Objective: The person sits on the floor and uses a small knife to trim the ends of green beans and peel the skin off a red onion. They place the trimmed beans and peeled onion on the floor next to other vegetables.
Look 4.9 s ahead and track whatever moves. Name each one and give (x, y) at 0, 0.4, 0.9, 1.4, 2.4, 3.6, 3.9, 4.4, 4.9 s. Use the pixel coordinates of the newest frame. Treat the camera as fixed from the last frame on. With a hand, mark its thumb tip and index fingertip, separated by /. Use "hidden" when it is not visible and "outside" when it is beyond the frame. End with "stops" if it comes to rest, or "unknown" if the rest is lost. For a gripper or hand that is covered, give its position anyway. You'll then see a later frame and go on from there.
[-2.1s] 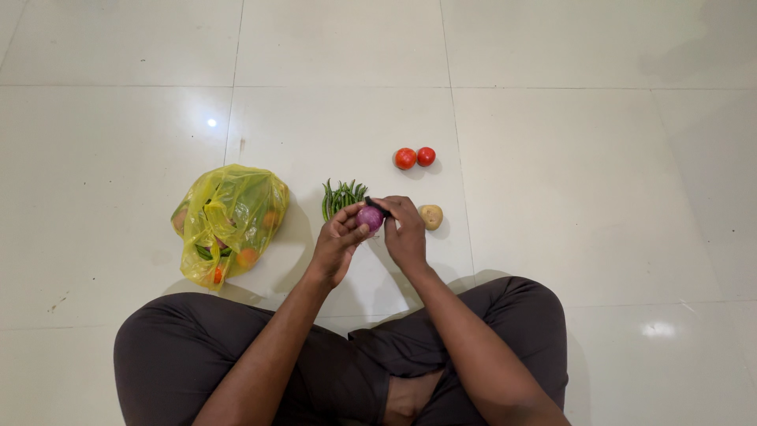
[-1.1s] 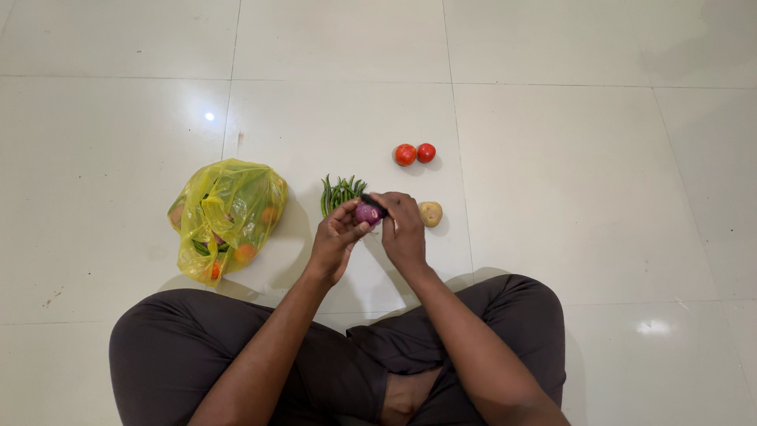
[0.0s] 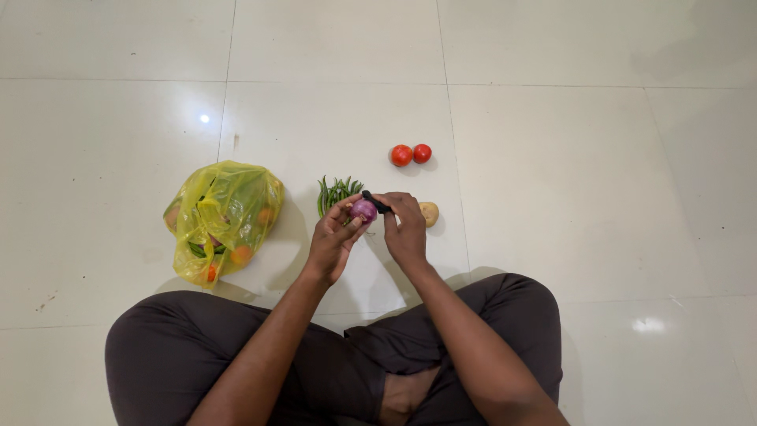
red onion: (363, 211) (360, 212) (364, 212) (360, 211) (342, 221) (364, 217) (366, 216) (359, 211) (359, 217)
small black cloth: (376, 202) (373, 203) (374, 202) (374, 201) (372, 218) (370, 210) stops
right hand: (387, 211)/(373, 196) (384, 213)/(369, 195) (385, 212)/(372, 193) (383, 213)/(372, 193) (370, 217)/(367, 206) (381, 220)/(366, 211) (386, 212)/(373, 204) (382, 214)/(370, 205) (379, 213)/(366, 202)

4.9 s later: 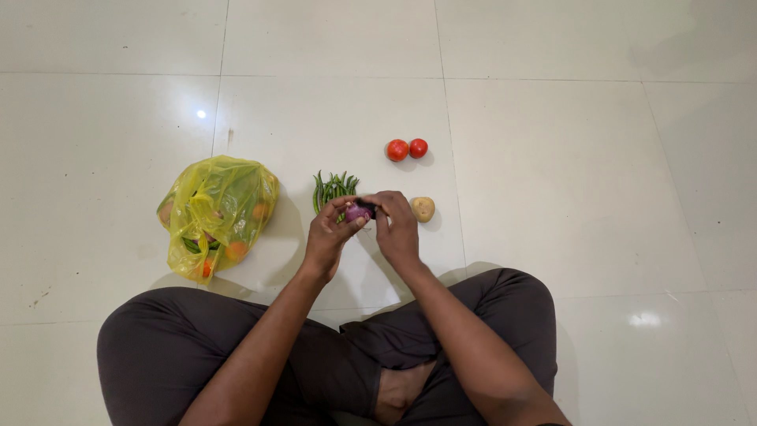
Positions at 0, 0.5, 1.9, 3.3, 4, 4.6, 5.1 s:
small black cloth: (368, 207) (375, 205) (405, 190) (357, 210) (404, 187) (374, 201) (370, 205)
left hand: (362, 222)/(356, 199) (348, 212)/(348, 195) (355, 212)/(354, 197) (363, 220)/(364, 197) stops
right hand: (378, 209)/(365, 198) (384, 206)/(375, 194) (409, 189)/(402, 178) (374, 213)/(360, 205) (409, 189)/(405, 177) (382, 205)/(367, 190) (380, 207)/(365, 194)

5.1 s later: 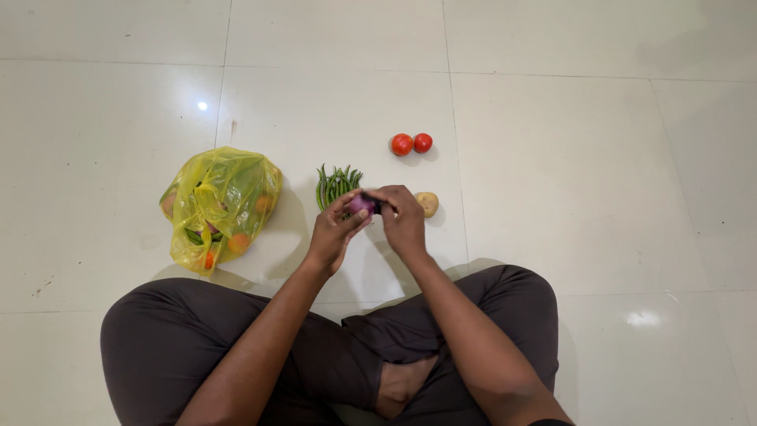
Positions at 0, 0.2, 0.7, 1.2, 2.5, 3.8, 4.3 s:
left hand: (364, 215)/(360, 193) (364, 218)/(360, 192) (360, 217)/(358, 188) (367, 218)/(362, 189) (364, 218)/(358, 192) (355, 213)/(358, 189) (334, 298)/(325, 294)
right hand: (383, 204)/(369, 191) (379, 212)/(364, 201) (378, 216)/(362, 201) (382, 212)/(365, 198) (376, 217)/(359, 203) (371, 218)/(370, 189) (366, 267)/(365, 246)

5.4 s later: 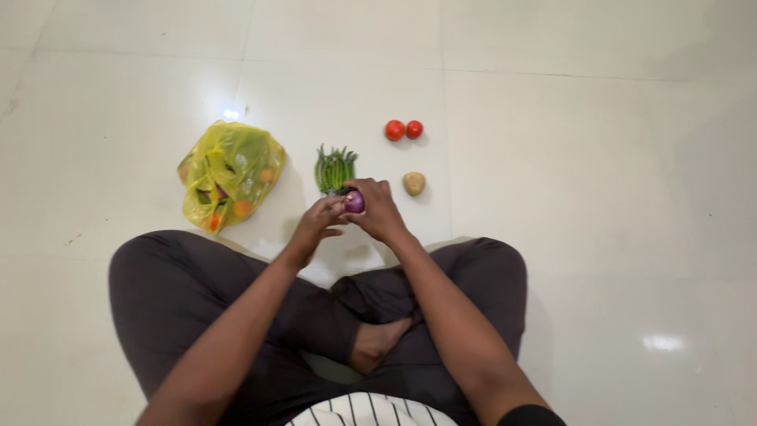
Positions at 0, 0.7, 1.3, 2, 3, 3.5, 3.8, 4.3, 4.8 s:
red onion: (354, 202) (339, 190) (342, 192) (340, 193) (337, 185) (331, 186) (341, 190) stops
small black cloth: (344, 191) (360, 185) (352, 189) (348, 186) (344, 187) (341, 188) (357, 183) stops
left hand: (336, 209)/(340, 207) (336, 195)/(337, 179) (333, 194)/(339, 180) (335, 199)/(341, 179) (330, 196)/(331, 177) stops
right hand: (346, 220)/(346, 185) (367, 183)/(362, 170) (362, 190)/(349, 180) (356, 191)/(343, 177) (354, 192)/(344, 178) (348, 194)/(335, 180) (363, 184)/(351, 169) stops

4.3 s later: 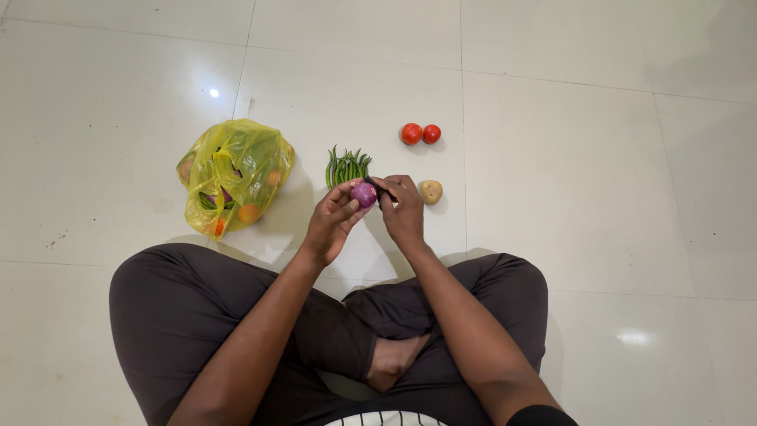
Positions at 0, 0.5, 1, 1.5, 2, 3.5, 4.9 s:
small black cloth: (377, 188) (378, 190) (377, 188) (380, 191) (379, 193) (363, 202) (361, 196)
right hand: (383, 192)/(373, 176) (383, 193)/(374, 176) (383, 193)/(374, 177) (388, 194)/(375, 180) (388, 196)/(374, 183) (378, 206)/(363, 194) (373, 203)/(361, 186)

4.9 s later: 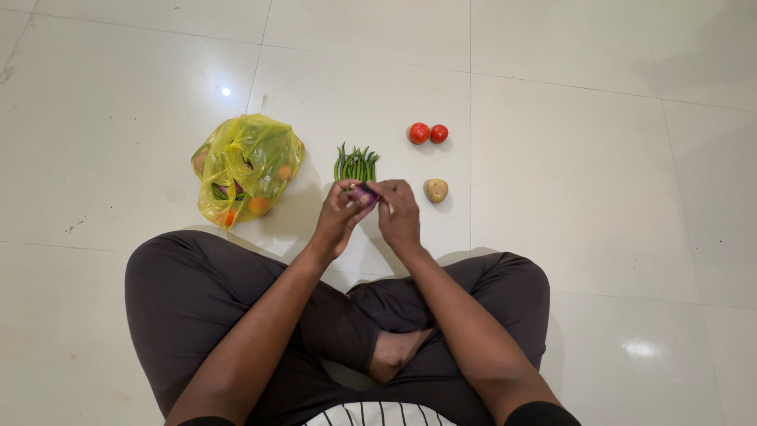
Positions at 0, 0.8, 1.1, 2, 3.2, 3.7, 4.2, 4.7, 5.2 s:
red onion: (363, 196) (358, 189) (364, 191) (365, 201) (385, 249) (453, 304) (399, 283) (373, 252) (375, 238)
small black cloth: (370, 191) (377, 202) (384, 198) (376, 209) hidden hidden (525, 365) (625, 379) hidden
left hand: (366, 201)/(358, 184) (353, 191)/(353, 179) (367, 205)/(359, 182) (363, 216)/(359, 189) (404, 260)/(388, 252) (470, 318)/(453, 299) (410, 304)/(404, 276) (382, 251)/(383, 250) (377, 236)/(385, 231)
right hand: (381, 198)/(371, 181) (374, 201)/(375, 181) (370, 197)/(377, 179) (367, 216)/(368, 199) (533, 341)/(531, 340) (524, 353)/(521, 351) (564, 369)/(566, 365) (643, 349)/(652, 345) (626, 312)/(654, 311)

